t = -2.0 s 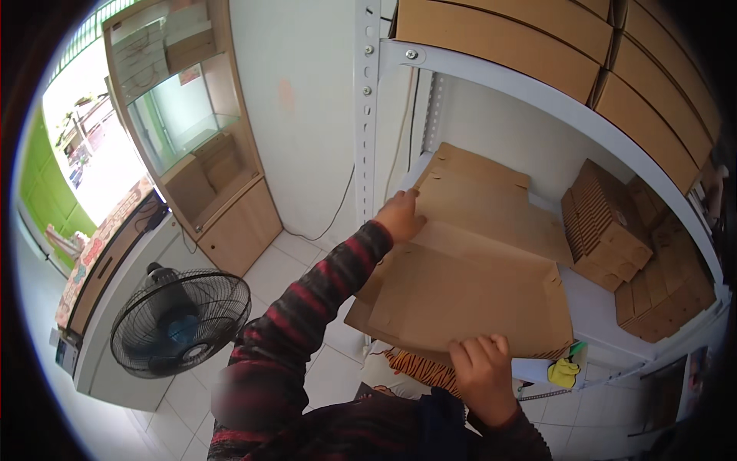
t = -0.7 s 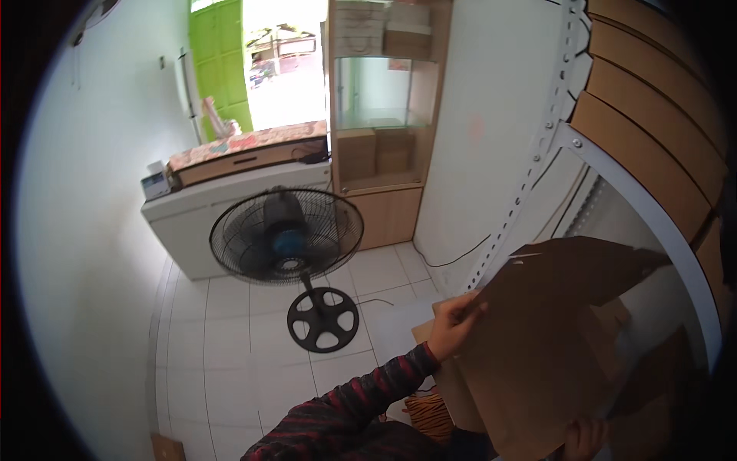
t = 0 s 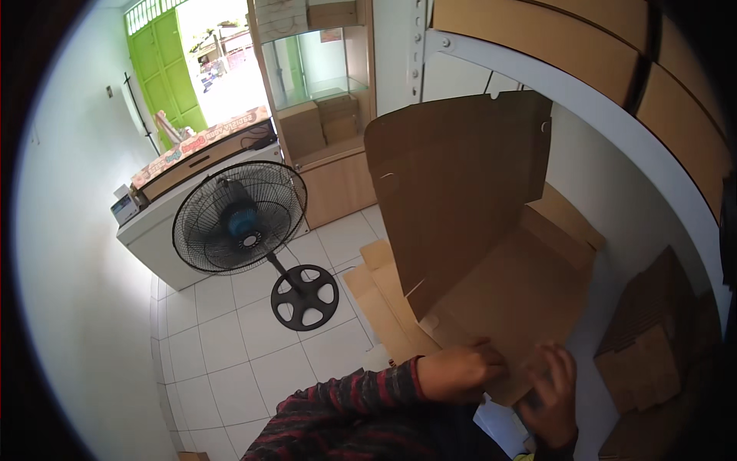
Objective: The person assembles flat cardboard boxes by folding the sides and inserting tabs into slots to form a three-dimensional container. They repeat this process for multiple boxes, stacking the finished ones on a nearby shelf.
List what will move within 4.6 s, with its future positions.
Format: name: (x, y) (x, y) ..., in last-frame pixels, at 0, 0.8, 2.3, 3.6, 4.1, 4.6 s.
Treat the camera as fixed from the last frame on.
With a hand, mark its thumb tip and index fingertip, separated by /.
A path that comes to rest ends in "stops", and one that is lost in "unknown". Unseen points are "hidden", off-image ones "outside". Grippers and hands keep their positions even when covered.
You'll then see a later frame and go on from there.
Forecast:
left hand: (487, 395)/(505, 373) (490, 382)/(501, 374) (498, 379)/(509, 376) (501, 358)/(511, 355) (503, 357)/(514, 355) (500, 367)/(515, 361)
right hand: (523, 397)/(529, 377) (530, 398)/(534, 392) (531, 368)/(535, 360) (508, 381)/(512, 379) (510, 378)/(514, 380) (514, 376)/(518, 382)

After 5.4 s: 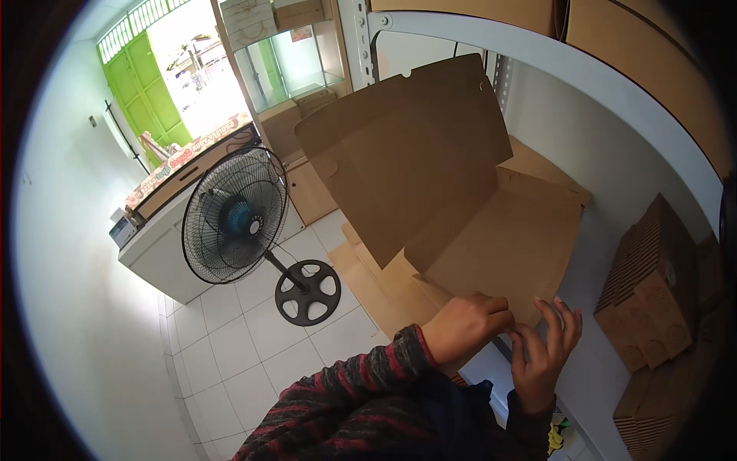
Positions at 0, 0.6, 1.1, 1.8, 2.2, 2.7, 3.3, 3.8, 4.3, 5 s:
brown cardboard pizza box: (449, 207) (474, 219) (462, 212) (452, 209) (459, 205) (448, 202) (450, 202) (458, 193) stops
left hand: (501, 333)/(503, 324) (497, 324)/(509, 309) (397, 278)/(424, 261) (453, 282)/(456, 277) (471, 289)/(467, 287) (453, 281)/(448, 281) (447, 278)/(457, 271) (460, 270)/(471, 268) (459, 267)/(464, 266) (471, 274)/(469, 275)
right hand: (515, 333)/(522, 333) (522, 326)/(524, 328) (568, 305)/(568, 304) (489, 318)/(491, 309) (485, 320)/(484, 314) (473, 315)/(470, 311) (488, 301)/(489, 301) (484, 298)/(484, 297) (482, 303)/(485, 299) (487, 305)/(487, 298)

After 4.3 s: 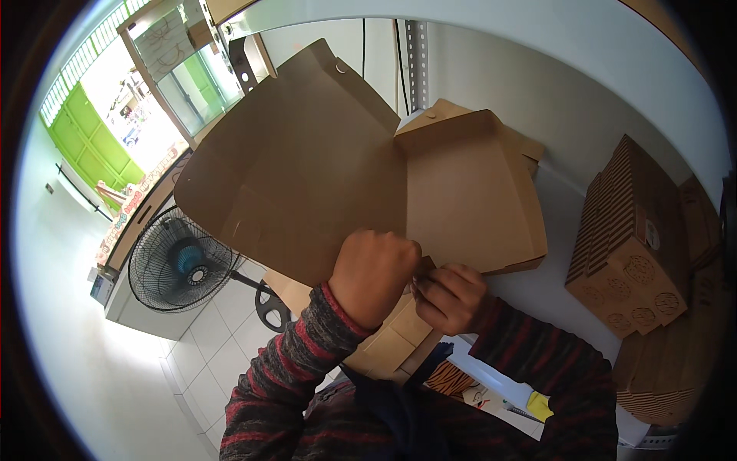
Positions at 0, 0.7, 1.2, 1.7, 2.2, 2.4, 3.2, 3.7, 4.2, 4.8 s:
brown cardboard pizza box: (374, 184) (368, 186) (368, 192) (372, 189) (367, 185) (370, 187) (398, 176) (403, 188) (436, 188) (435, 177)
left hand: (387, 269)/(393, 267) (402, 274)/(400, 275) (418, 273)/(419, 269) (417, 284)/(417, 288) (403, 283)/(409, 262) (407, 279)/(415, 250) (394, 274)/(396, 267) (400, 333)/(405, 325) (340, 288)/(337, 268) (347, 285)/(346, 279)
right hand: (424, 301)/(426, 296) (430, 302)/(428, 295) (430, 297)/(428, 293) (434, 302)/(428, 293) (430, 290)/(428, 280) (430, 280)/(430, 273) (423, 284)/(419, 271) (489, 241)/(491, 248) (507, 226)/(507, 231) (474, 235)/(479, 229)

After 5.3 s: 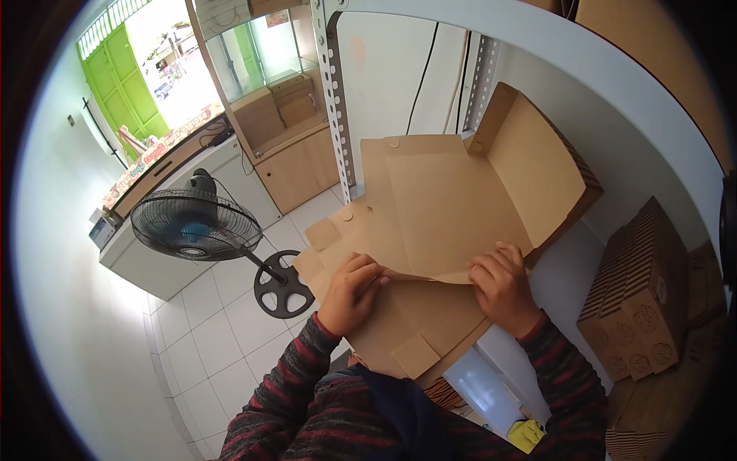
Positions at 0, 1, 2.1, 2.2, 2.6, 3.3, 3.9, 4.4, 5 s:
left hand: (383, 281)/(381, 273) (437, 305)/(471, 282) (429, 307)/(437, 286) (430, 307)/(436, 287) (430, 308)/(445, 290) (440, 325)/(444, 303) (438, 316)/(436, 310) (433, 310)/(429, 308) (436, 302)/(428, 303)
right hand: (478, 279)/(476, 272) (465, 315)/(461, 305) (463, 312)/(458, 298) (462, 312)/(458, 299) (459, 313)/(453, 303) (456, 310)/(455, 292) (455, 313)/(462, 304) (451, 310)/(455, 306) (455, 270)/(474, 282)

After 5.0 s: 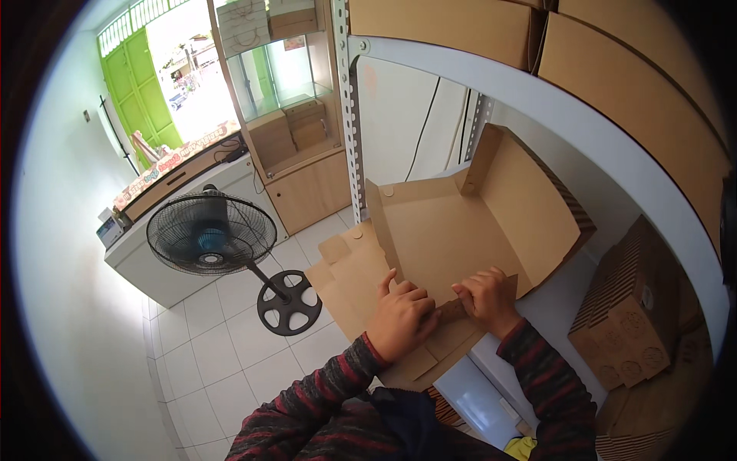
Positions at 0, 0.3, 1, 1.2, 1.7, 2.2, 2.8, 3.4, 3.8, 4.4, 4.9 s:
brown cardboard pizza box: (478, 228) (480, 226) (464, 227) (462, 224) (474, 263) (493, 277) (474, 245) (436, 239) (438, 234) (444, 232) (445, 235)
left hand: (435, 313)/(427, 314) (437, 307)/(428, 309) (408, 311)/(408, 282) (388, 300)/(387, 273) (388, 251)/(383, 229) (408, 297)/(417, 254) (372, 302)/(389, 251) (404, 354)/(417, 319) (379, 298)/(400, 282) (392, 296)/(411, 293) (388, 303)/(409, 301)
right hand: (453, 285)/(471, 297) (455, 282)/(468, 292) (420, 331)/(426, 315) (431, 333)/(430, 325) (523, 401)/(530, 388) (522, 417)/(534, 399) (550, 359)/(553, 348) (555, 273)/(548, 257) (467, 357)/(456, 336) (495, 353)/(500, 346) (496, 357)/(501, 357)

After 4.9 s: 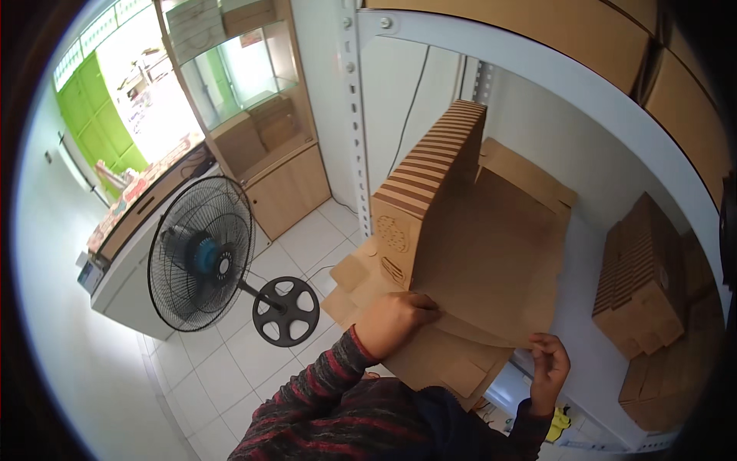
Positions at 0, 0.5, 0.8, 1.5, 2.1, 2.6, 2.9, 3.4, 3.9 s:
brown cardboard pizza box: (466, 236) (471, 237) (461, 237) (461, 231) (450, 239) (455, 238) stops
left hand: (419, 320)/(440, 313) (449, 343)/(470, 336) (458, 349)/(477, 340) (492, 330)/(485, 322) (513, 341)/(516, 334) (514, 343)/(513, 339) (512, 341)/(510, 337) (497, 336)/(504, 334) (499, 337)/(504, 339)
right hand: (532, 351)/(537, 351) (522, 354)/(531, 349) (523, 344)/(533, 343) (515, 346)/(517, 335) (511, 353)/(525, 339) (514, 352)/(538, 336) (513, 356)/(538, 347) (498, 358)/(501, 355) (499, 359)/(502, 364)

